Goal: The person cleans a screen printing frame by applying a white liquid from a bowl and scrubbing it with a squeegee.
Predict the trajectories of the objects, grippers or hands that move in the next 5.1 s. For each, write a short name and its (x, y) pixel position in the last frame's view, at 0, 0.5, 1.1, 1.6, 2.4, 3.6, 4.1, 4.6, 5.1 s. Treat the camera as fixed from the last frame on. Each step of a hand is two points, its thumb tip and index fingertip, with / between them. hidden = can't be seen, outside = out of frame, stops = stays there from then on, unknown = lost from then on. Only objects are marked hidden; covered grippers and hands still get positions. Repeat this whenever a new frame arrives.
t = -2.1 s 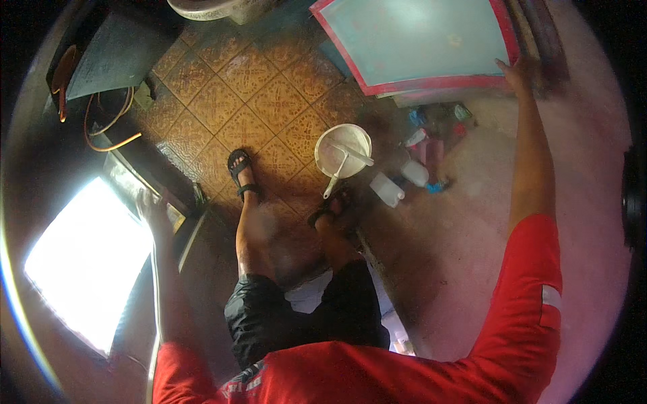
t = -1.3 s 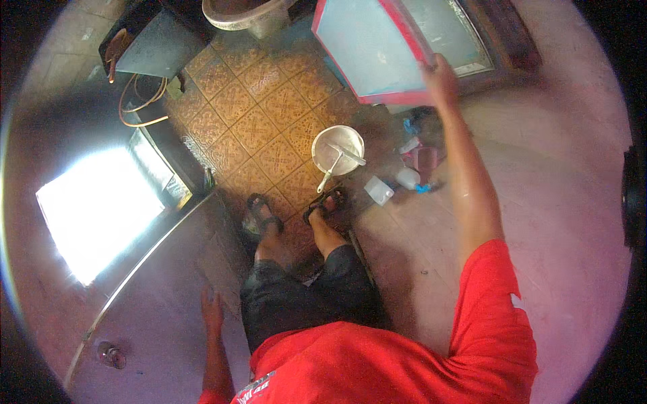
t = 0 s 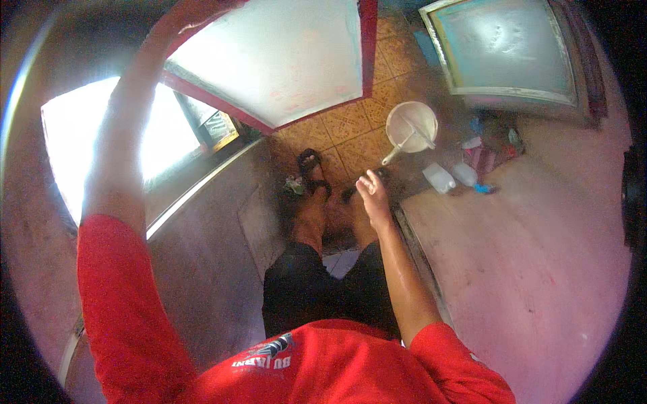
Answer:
pink-edged screen printing frame: (278, 50) (300, 62) (294, 59) (291, 63) (311, 67) (331, 71) stops
cream plastic bowl: (411, 126) (411, 126) (411, 126) (411, 126) (411, 126) (411, 126) (419, 127) (406, 114) (348, 83)
white squeegee: (406, 139) (406, 139) (406, 139) (406, 139) (406, 139) (436, 135) (444, 139) (444, 130) (380, 95)
left hand: (236, 7)/outside outside outside (252, 121)/(263, 119) (267, 91)/(269, 101) (363, 101)/(363, 95) (404, 135)/(402, 133) (387, 121)/(387, 119) (323, 93)/(322, 90)
right hand: (358, 181)/(370, 170) (391, 69)/(396, 68) (380, 65)/(382, 63) (370, 67)/(375, 69) (408, 135)/(417, 137) (437, 160)/(443, 158) (444, 166)/(453, 162) (441, 157)/(450, 153) (398, 123)/(403, 113)

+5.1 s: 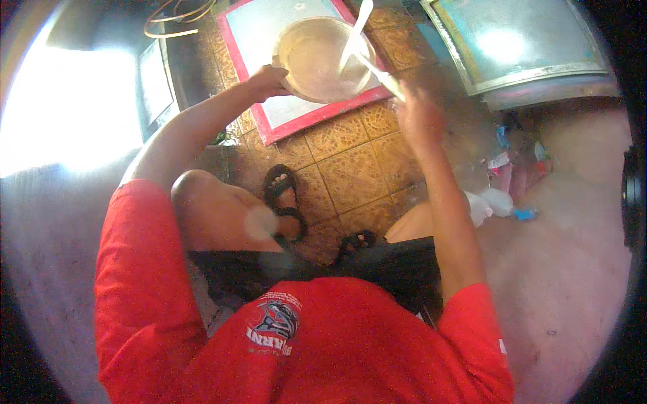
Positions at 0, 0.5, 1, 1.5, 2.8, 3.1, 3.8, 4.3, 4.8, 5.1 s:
cream plastic bowl: (323, 61) (266, 74) (251, 89) (256, 84) (275, 82) (270, 82) (240, 90) (235, 94) stops
white squeegee: (368, 64) (306, 65) (304, 66) (354, 63) (369, 60) (378, 64) (337, 92) (328, 91) (391, 76) (345, 99)
left hand: (290, 77)/(290, 76) (240, 96)/(241, 93) (229, 111)/(226, 111) (230, 107)/(234, 105) (253, 103)/(249, 104) (248, 105)/(244, 101) (224, 123)/(223, 119) (222, 130)/(217, 125) stops
right hand: (400, 99)/(406, 83) (342, 82)/(343, 67) (338, 88)/(340, 72) (363, 93)/(370, 94) (389, 91)/(396, 79) (396, 97)/(401, 86) (356, 119)/(361, 109) (351, 113)/(352, 104) (406, 107)/(408, 105) (363, 128)/(368, 120)

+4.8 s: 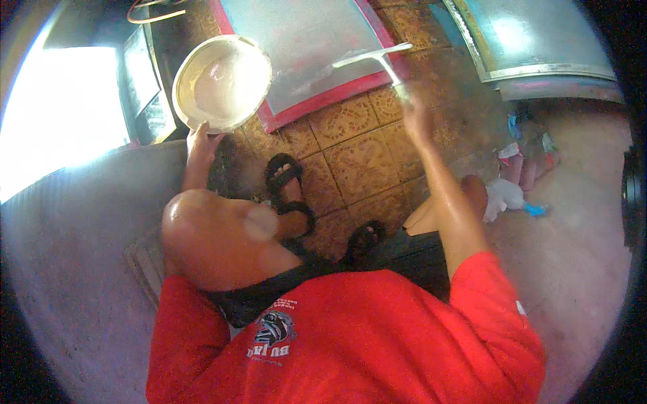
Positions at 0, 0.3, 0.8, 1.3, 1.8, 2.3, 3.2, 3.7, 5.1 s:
cream plastic bowl: (222, 84) (220, 89) (220, 90) (221, 90) (223, 85) (212, 93) (212, 84) (211, 28) (186, 32)
white squeegee: (388, 68) (338, 91) (405, 72) (303, 67) (386, 47) (373, 61) (392, 75) (412, 92) (414, 105)
left hand: (209, 124)/(206, 117) (208, 129)/(204, 120) (208, 130)/(203, 121) (209, 127)/(205, 121) (211, 125)/(208, 118) (201, 133)/(198, 126) (203, 124)/(198, 116) (207, 53)/(205, 50) (188, 54)/(190, 54)
right hand: (404, 102)/(406, 99) (356, 123)/(363, 114) (412, 101)/(418, 96) (321, 87)/(325, 77) (412, 59)/(407, 51) (397, 83)/(398, 75) (407, 112)/(412, 103) (426, 133)/(431, 124) (425, 151)/(430, 144)

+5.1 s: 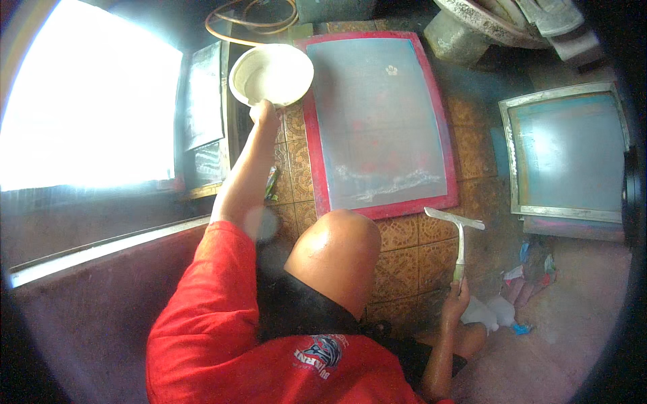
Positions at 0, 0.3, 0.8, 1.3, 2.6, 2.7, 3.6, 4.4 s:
cream plastic bowl: (271, 76) (277, 59) (279, 51) (280, 49) (282, 65) (277, 70) (278, 117) (279, 151)
white squeegee: (461, 240) (466, 245) (468, 247) (466, 245) (467, 241) (464, 239) (430, 129) (341, 50)
left hand: (266, 102)/(266, 102) (276, 79)/(272, 83) (272, 66)/(272, 69) (271, 64)/(267, 65) (274, 91)/(266, 87) (269, 95)/(261, 90) (275, 144)/(272, 142) (271, 182)/(271, 180)
right hand: (458, 283)/(463, 276) (460, 287)/(464, 282) (461, 291)/(467, 285) (460, 290)/(464, 284) (460, 285)/(465, 281) (459, 283)/(464, 278) (430, 168)/(435, 157) (346, 65)/(352, 62)

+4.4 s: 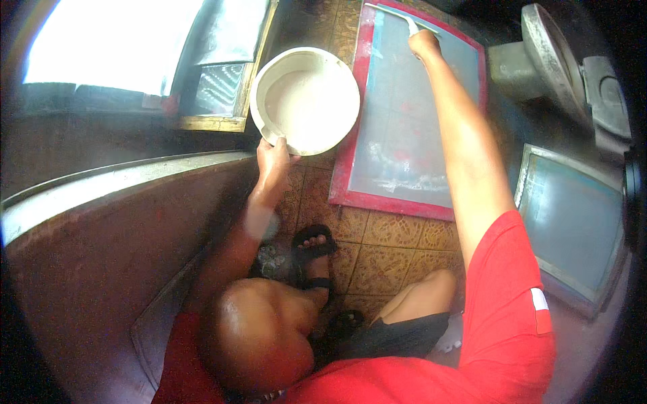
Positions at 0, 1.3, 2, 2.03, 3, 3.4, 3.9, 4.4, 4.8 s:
cream plastic bowl: (304, 101) (310, 123) (304, 184) (301, 186) (299, 196) (298, 201) (298, 199) (311, 188) (366, 114)
white squeegee: (410, 23) (413, 109) (405, 154) (405, 156) (449, 164) (400, 150) (394, 150) (432, 155) (490, 228)
left hand: (284, 135)/(282, 132) (288, 157)/(284, 147) (279, 225)/(274, 212) (277, 228)/(273, 216) (273, 233)/(272, 223) (272, 239)/(271, 230) (274, 237)/(273, 228) (285, 225)/(284, 216) (335, 152)/(334, 145)
right hand: (410, 40)/(414, 40) (412, 131)/(416, 133) (411, 184)/(416, 174) (410, 187)/(416, 175) (479, 182)/(475, 170) (442, 164)/(435, 151) (433, 164)/(428, 151) (460, 187)/(459, 173) (481, 269)/(487, 259)

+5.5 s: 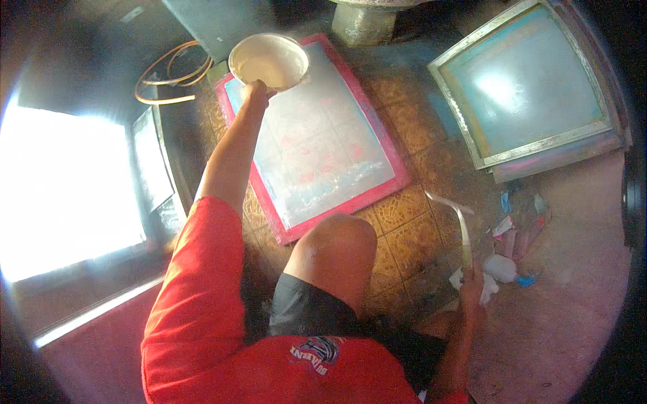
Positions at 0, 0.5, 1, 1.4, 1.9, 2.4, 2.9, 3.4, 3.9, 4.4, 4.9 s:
cream plastic bowl: (269, 63) (288, 45) (290, 40) (288, 42) (246, 78) (201, 125) (203, 137) (207, 125) (201, 119) (210, 111) (218, 104)
white squeegee: (462, 222) (462, 261) (460, 262) (463, 257) (436, 107) (339, 47) (311, 38) (307, 55) (322, 73) (341, 104) (359, 153)
left hand: (253, 79)/(255, 84) (284, 60)/(281, 65) (283, 50)/(277, 56) (283, 58)/(278, 61) (233, 99)/(235, 98) (198, 159)/(200, 155) (199, 189)/(194, 186) (199, 179)/(197, 176) (201, 169)/(195, 162) (203, 154)/(203, 150) (212, 141)/(215, 138)
right hand: (464, 267)/(467, 259) (461, 305)/(463, 299) (459, 309)/(462, 301) (463, 308)/(467, 302) (461, 137)/(459, 132) (355, 62)/(357, 60) (320, 48)/(322, 46) (328, 61)/(323, 56) (351, 85)/(345, 77) (373, 123)/(369, 113) (390, 182)/(390, 168)

